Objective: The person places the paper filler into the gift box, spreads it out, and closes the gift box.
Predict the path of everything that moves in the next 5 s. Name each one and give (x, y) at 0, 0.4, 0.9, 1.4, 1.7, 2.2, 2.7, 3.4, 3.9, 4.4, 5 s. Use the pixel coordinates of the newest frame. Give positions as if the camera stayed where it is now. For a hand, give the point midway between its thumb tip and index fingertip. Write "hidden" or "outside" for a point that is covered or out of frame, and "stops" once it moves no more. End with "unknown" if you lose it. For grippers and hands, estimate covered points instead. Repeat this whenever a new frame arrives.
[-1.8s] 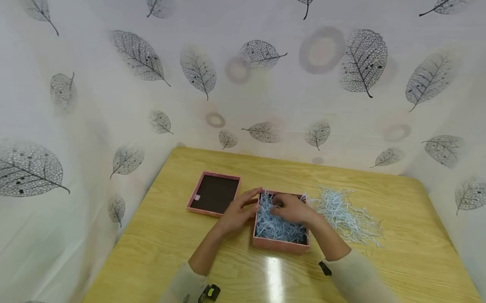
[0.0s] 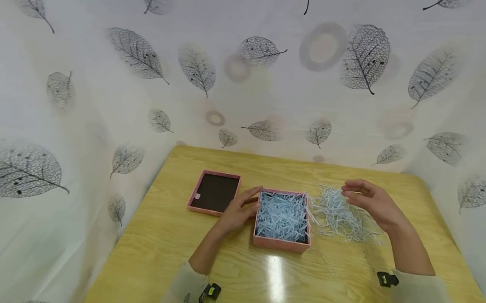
bunch of blue shredded paper: (340, 214) (338, 213) (339, 219) (341, 197) (336, 192) (293, 211) hidden hidden hidden hidden hidden
right hand: (344, 190) (331, 200) (330, 205) (346, 181) (337, 179) (290, 198) (284, 211) (262, 231) (277, 217) (287, 222) (360, 212)

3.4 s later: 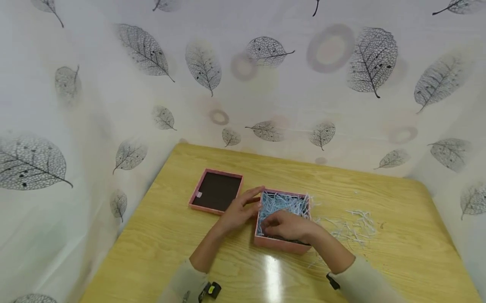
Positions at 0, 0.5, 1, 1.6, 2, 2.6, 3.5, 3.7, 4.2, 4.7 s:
small bunch of blue paper strands: (348, 229) (348, 229) (348, 229) (348, 229) (337, 236) (333, 242) (303, 217) hidden hidden hidden
right hand: (263, 232) (278, 218) (288, 223) (361, 216) (323, 226) (312, 235) (294, 215) (296, 227) (288, 230) (274, 234)

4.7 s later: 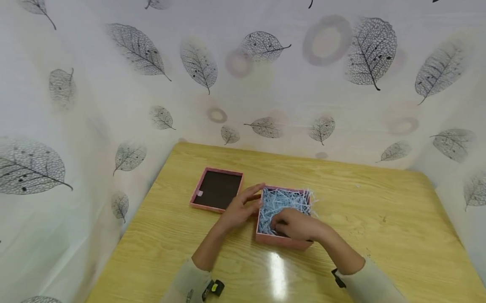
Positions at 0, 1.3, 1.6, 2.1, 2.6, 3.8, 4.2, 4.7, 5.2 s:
right hand: (275, 230) (288, 215) (276, 224) (295, 207) (309, 183) (273, 211) (285, 195) (278, 226) (290, 213)

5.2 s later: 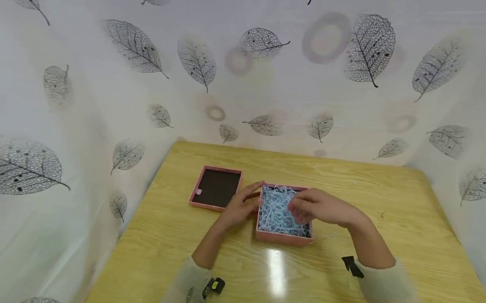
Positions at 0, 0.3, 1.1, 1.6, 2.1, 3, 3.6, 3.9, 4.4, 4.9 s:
pink gift box base: (284, 216) (284, 216) (284, 216) (284, 216) (284, 216) (284, 216) (284, 216) (285, 215) (299, 203) (314, 207)
blue shredded paper filler: (282, 210) (282, 210) (284, 211) (284, 210) (284, 210) (284, 211) (284, 214) (295, 203) stops
left hand: (263, 191) (263, 191) (263, 191) (263, 191) (263, 191) (263, 191) (261, 190) (257, 199) (273, 191) (212, 172)
right hand: (290, 210) (294, 222) (311, 214) (314, 233) (292, 211) (276, 209) (278, 197) (309, 192) (319, 197) (281, 197)

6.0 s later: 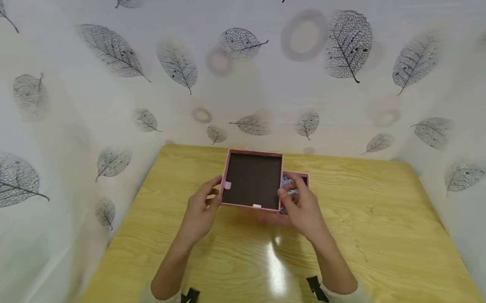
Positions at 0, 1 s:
pink gift box lid: (253, 180) (287, 189)
left hand: (221, 186) (266, 177)
right hand: (278, 184) (307, 185)

